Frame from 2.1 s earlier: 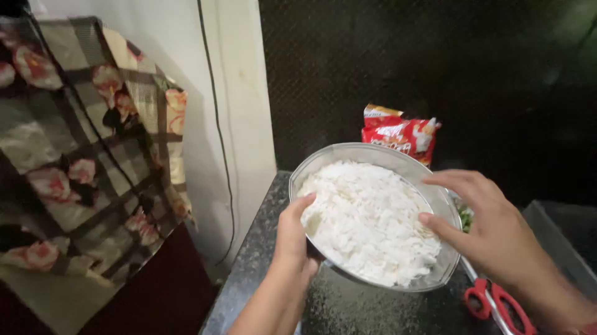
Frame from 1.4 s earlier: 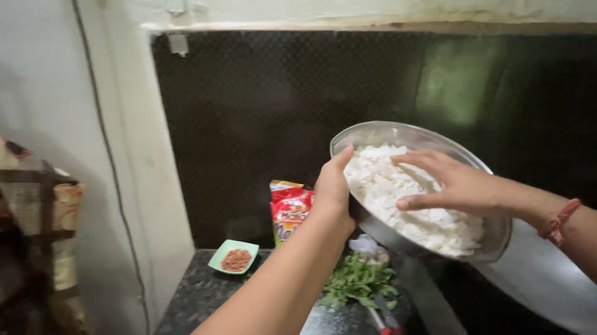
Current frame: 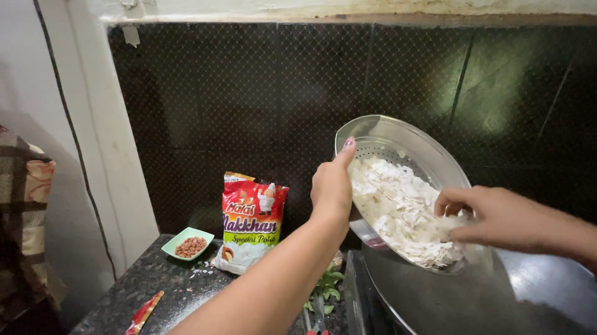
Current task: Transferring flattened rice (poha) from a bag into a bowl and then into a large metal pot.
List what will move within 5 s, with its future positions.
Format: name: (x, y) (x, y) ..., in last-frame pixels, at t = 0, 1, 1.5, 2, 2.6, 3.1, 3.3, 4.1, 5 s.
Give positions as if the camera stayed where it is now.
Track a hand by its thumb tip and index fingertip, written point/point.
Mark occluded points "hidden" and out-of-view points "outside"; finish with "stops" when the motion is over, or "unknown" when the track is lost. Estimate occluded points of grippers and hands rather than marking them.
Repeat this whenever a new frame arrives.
round steel sieve: (405, 194) (407, 183) (393, 180) (426, 180) (392, 180) (431, 184) (425, 182) (422, 178) (426, 176)
heap of white flattened rice: (403, 210) (408, 211) (403, 211) (443, 212) (406, 214) (442, 233) (432, 226) (437, 235) (464, 296)
left hand: (351, 143)/(346, 168) (362, 135)/(356, 161) (351, 137)/(343, 159) (377, 139)/(362, 160) (351, 139)/(339, 160) (385, 146)/(378, 167) (384, 145)/(376, 164) (385, 143)/(373, 159) (387, 144)/(376, 157)
right hand: (445, 240)/(443, 218) (413, 237)/(413, 196) (444, 243)/(441, 221) (395, 222)/(377, 195) (431, 250)/(433, 229) (414, 206)/(434, 169) (415, 227)/(435, 190) (441, 212)/(454, 188) (452, 248)/(458, 230)

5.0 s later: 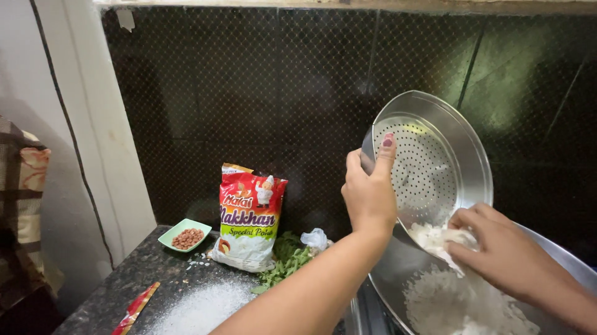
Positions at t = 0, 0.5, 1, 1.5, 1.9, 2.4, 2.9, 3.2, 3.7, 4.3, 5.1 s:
round steel sieve: (429, 174) (443, 181) (468, 198) (509, 197) (508, 196) (512, 193) (507, 190) (507, 188) (502, 181) (487, 176) (462, 160)
left hand: (390, 140)/(376, 153) (384, 145)/(383, 163) (385, 154)/(398, 164) (421, 152)/(431, 160) (425, 149)/(427, 156) (431, 147)/(428, 156) (423, 150)/(422, 156) (425, 146)/(423, 154) (418, 143)/(416, 149) (407, 140)/(407, 147) (382, 130)/(381, 138)
right hand: (451, 249)/(458, 230) (470, 230)/(467, 208) (473, 249)/(474, 241) (480, 257)/(449, 238) (508, 259)/(487, 254) (478, 263)/(455, 246) (493, 273)/(475, 271) (485, 264)/(460, 256) (488, 248)/(472, 231) (496, 237)/(479, 234) (486, 210)/(477, 211)

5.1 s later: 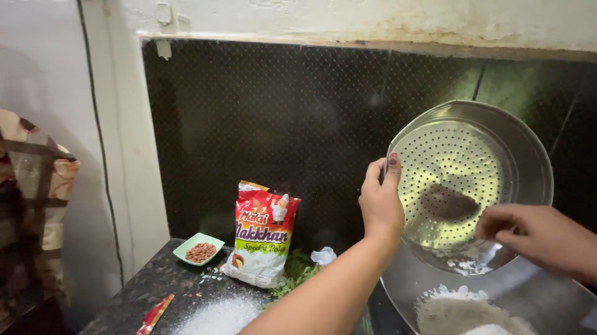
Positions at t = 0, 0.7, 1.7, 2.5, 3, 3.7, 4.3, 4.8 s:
round steel sieve: (469, 187) (282, 172) (240, 248) (256, 310) (261, 328) stops
left hand: (394, 157)/(392, 163) (211, 148)/(230, 156) (178, 259)/(184, 227) (193, 293)/(193, 290) (202, 303)/(204, 305) (188, 320)/(186, 297) (192, 322)/(184, 295) (195, 318)/(189, 293)
right hand: (493, 236)/(483, 237) (334, 171)/(356, 125) (288, 262)/(288, 238) (304, 301)/(312, 287) (306, 325)/(314, 312) outside/(323, 326) outside/(315, 323) outside/(317, 323)

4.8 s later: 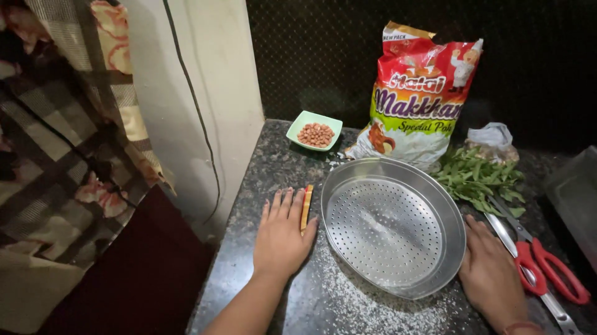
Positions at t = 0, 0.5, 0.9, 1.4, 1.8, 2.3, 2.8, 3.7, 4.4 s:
red-handled scissors: (532, 248) (532, 248) (532, 248) (532, 248) (532, 248) (532, 248) (532, 248) (537, 269) (546, 256)
left hand: (315, 219)/(298, 190) (318, 217)/(302, 189) (313, 214)/(301, 189) (311, 213)/(298, 187) (314, 212)/(301, 187) (313, 213)/(300, 187) (316, 199)/(302, 182) stops
right hand: (460, 245)/(464, 223) (466, 246)/(468, 226) (469, 244)/(471, 222) (465, 239)/(466, 219) (467, 244)/(469, 223) (469, 244)/(471, 222) (495, 225)/(502, 194) (515, 217)/(525, 194) (504, 218)/(532, 193)

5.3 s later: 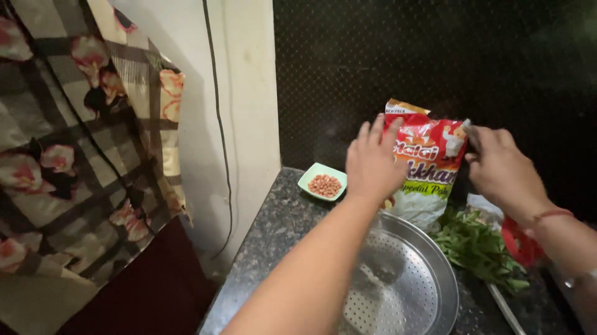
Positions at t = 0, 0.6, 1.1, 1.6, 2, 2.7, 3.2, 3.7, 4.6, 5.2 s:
red-handled scissors: (508, 214) (487, 164) (499, 154) (507, 153) (449, 108) (495, 139) (463, 126) (448, 134) (469, 92) (441, 102)
red and green poha bag: (422, 169) (426, 175) (430, 174) (427, 178) (427, 178) (426, 182) (425, 182) (423, 189) (431, 182) (431, 182)
left hand: (399, 155)/(392, 115) (419, 156)/(426, 125) (435, 146)/(433, 138) (432, 145)/(438, 139) (433, 159)/(441, 137) (430, 145)/(426, 137) (463, 125)/(442, 130) (449, 126)/(441, 139) (434, 137)/(427, 140) (430, 149)/(421, 145)
right hand: (470, 159)/(469, 131) (434, 147)/(440, 132) (445, 150)/(439, 143) (450, 144)/(445, 151) (442, 142)/(446, 137) (438, 133)/(437, 133) (468, 75)/(445, 97) (450, 95)/(436, 113) (465, 129)/(478, 108) (453, 140)/(453, 116)

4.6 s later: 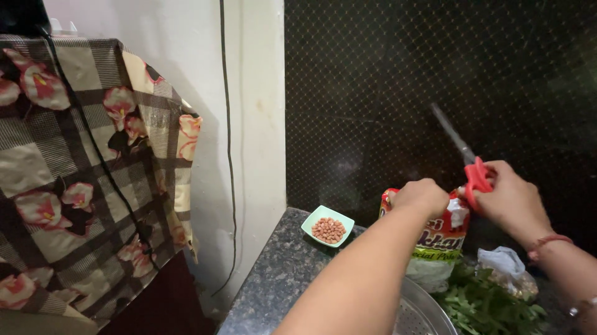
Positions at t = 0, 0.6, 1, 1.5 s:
red-handled scissors: (471, 166) (444, 174) (443, 174) (452, 170)
left hand: (439, 193)/(433, 193) (435, 205)/(426, 200) (440, 204)/(422, 200) (424, 196)/(425, 201)
right hand: (472, 187)/(486, 165) (460, 197)/(459, 171) (448, 195)/(458, 170) (460, 195)/(467, 171)

